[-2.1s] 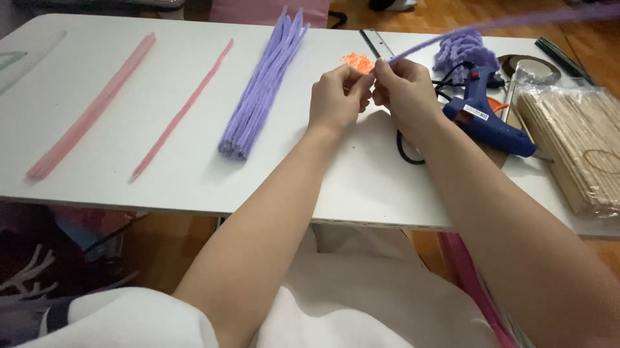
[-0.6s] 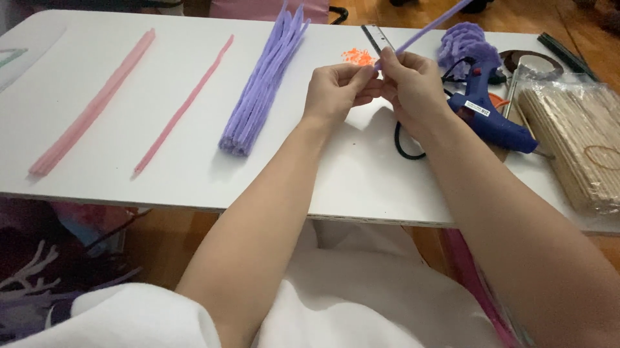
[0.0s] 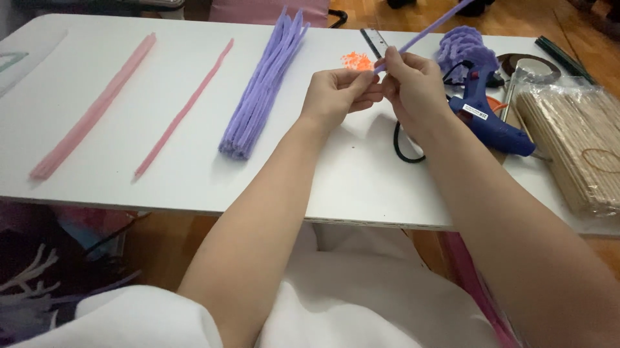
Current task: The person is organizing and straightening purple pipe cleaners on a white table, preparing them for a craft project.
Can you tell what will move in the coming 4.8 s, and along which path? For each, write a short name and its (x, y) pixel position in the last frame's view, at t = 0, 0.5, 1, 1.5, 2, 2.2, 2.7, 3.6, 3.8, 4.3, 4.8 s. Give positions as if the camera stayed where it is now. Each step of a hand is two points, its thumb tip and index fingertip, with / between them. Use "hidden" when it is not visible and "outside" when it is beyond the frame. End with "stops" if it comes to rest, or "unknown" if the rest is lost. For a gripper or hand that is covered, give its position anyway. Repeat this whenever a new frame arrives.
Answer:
single purple pipe cleaner: (438, 23) (402, 27) (398, 29) (388, 33) (393, 33) (397, 37) (384, 41) (398, 46) (397, 48) (390, 49) (396, 54)
left hand: (372, 73)/(378, 80) (376, 67)/(384, 83) (373, 66)/(382, 77) (367, 59)/(381, 78) (376, 72)/(383, 86) (377, 70)/(383, 85) (374, 66)/(382, 79) (376, 72)/(383, 89) (379, 71)/(385, 93) (377, 71)/(381, 94) (382, 76)/(387, 94)
right hand: (388, 48)/(376, 66) (377, 50)/(371, 69) (380, 50)/(376, 65) (372, 56)/(371, 69) (376, 52)/(381, 70) (380, 50)/(382, 70) (372, 52)/(378, 69) (382, 48)/(381, 67) (383, 49)/(382, 70) (382, 47)/(382, 68) (390, 49)/(393, 66)

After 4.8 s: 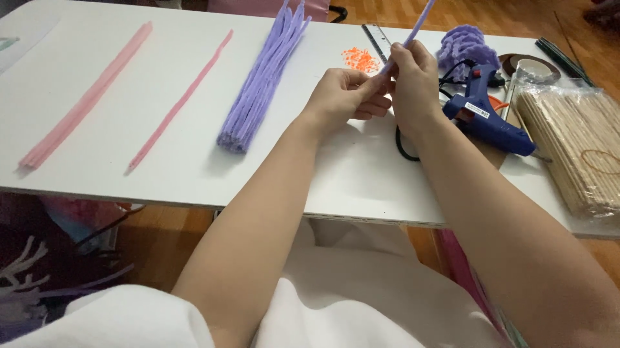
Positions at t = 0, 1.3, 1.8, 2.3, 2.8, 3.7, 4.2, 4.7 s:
single purple pipe cleaner: (401, 50) (401, 53) (394, 54) (395, 60) (396, 61) (382, 70) (374, 71) (370, 72)
left hand: (386, 72)/(390, 92) (376, 75)/(383, 93) (380, 75)/(387, 92) (379, 80)/(384, 93) (381, 86)/(386, 101) (380, 59)/(392, 86) (376, 72)/(383, 81) (377, 71)/(384, 82)
right hand: (395, 45)/(397, 63) (402, 39)/(387, 57) (391, 44)/(382, 66) (397, 42)/(392, 65) (399, 41)/(394, 64) (383, 51)/(382, 67) (377, 54)/(370, 68) (374, 60)/(375, 66)

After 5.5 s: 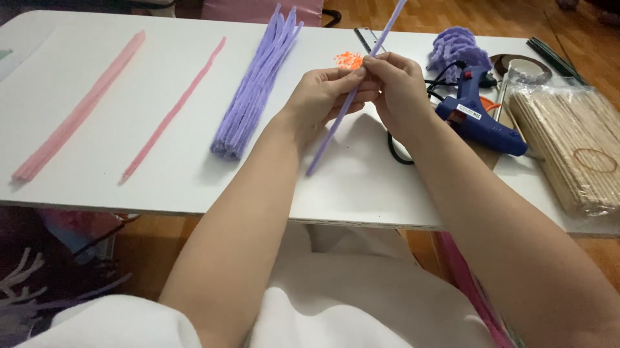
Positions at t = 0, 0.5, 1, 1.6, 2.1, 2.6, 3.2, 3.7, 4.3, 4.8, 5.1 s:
single purple pipe cleaner: (357, 82) (353, 86) (351, 88) (349, 85) (354, 100) (370, 112) (346, 122) (338, 128) stops
left hand: (365, 72)/(374, 79) (365, 70)/(373, 83) (367, 63)/(376, 80) (361, 70)/(371, 79) (365, 79)/(377, 86) (378, 93)/(385, 103) (370, 97)/(373, 117) (365, 104)/(365, 125) stops
right hand: (365, 60)/(372, 70) (364, 60)/(373, 74) (364, 53)/(369, 68) (380, 44)/(374, 56) (366, 59)/(369, 70) (375, 54)/(373, 64) (372, 62)/(372, 70) (385, 48)/(378, 59) (399, 36)/(393, 48) (399, 42)/(392, 53) (395, 42)/(390, 53)

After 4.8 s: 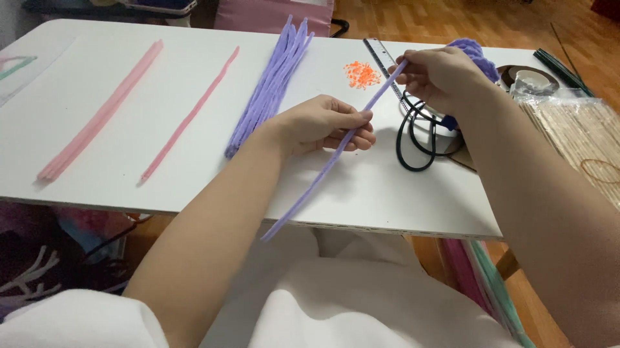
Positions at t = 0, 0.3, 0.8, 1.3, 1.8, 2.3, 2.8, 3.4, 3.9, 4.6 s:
single purple pipe cleaner: (345, 140) (346, 140) (343, 145) (344, 149) (345, 152) (344, 153) (338, 147) (305, 79) (269, 76) (271, 80)
left hand: (374, 116)/(371, 136) (374, 114)/(372, 133) (373, 116)/(373, 136) (374, 121)/(373, 140) (376, 126)/(368, 143) (376, 115)/(376, 134) (358, 97)/(359, 116) (301, 37)/(307, 64) (166, 74)/(239, 78) (253, 109)/(257, 86)
right hand: (407, 53)/(400, 64) (404, 54)/(398, 63) (410, 39)/(397, 63) (386, 52)/(384, 73) (384, 55)/(384, 71) (393, 61)/(386, 69) (386, 36)/(383, 56) (298, 82)/(292, 92) (273, 60)/(272, 72) (275, 75)/(278, 80)

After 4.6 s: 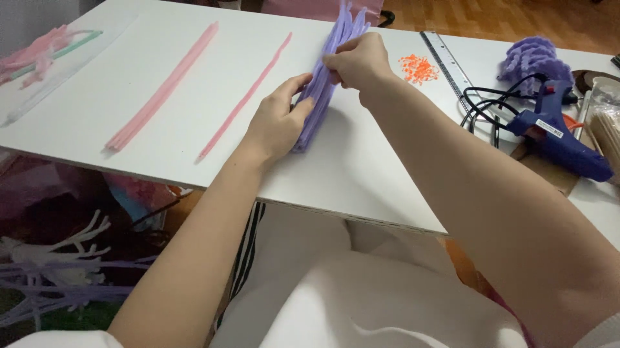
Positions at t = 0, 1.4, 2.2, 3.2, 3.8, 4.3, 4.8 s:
left hand: (308, 97)/(312, 75) (299, 77)/(303, 71) (279, 29)/(326, 40) (292, 29)/(334, 33) (273, 33)/(312, 24) (290, 33)/(328, 29) (291, 39)/(328, 38)
right hand: (329, 65)/(333, 70) (323, 66)/(348, 62) (326, 57)/(347, 58) (343, 53)/(353, 48) (347, 54)/(350, 47) (335, 52)/(350, 43) (326, 57)/(340, 49)

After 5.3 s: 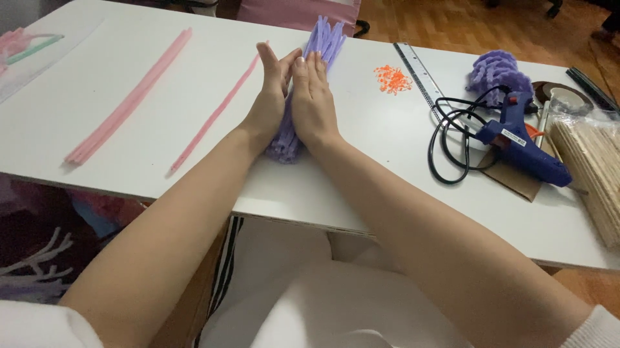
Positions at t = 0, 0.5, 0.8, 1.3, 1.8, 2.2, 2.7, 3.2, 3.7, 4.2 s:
left hand: (258, 45)/(305, 48) (263, 45)/(305, 47) (254, 46)/(298, 44) (254, 44)/(293, 47) (258, 38)/(292, 47) (267, 40)/(304, 46) (254, 41)/(284, 37) (264, 38)/(299, 42) (240, 38)/(274, 32) (254, 40)/(294, 50)
right hand: (300, 62)/(311, 51) (292, 62)/(306, 56) (306, 59)/(316, 48) (328, 70)/(344, 56) (314, 67)/(330, 60) (309, 71)/(308, 66) (323, 72)/(333, 53) (309, 62)/(321, 57) (316, 73)/(331, 55) (301, 86)/(312, 53)

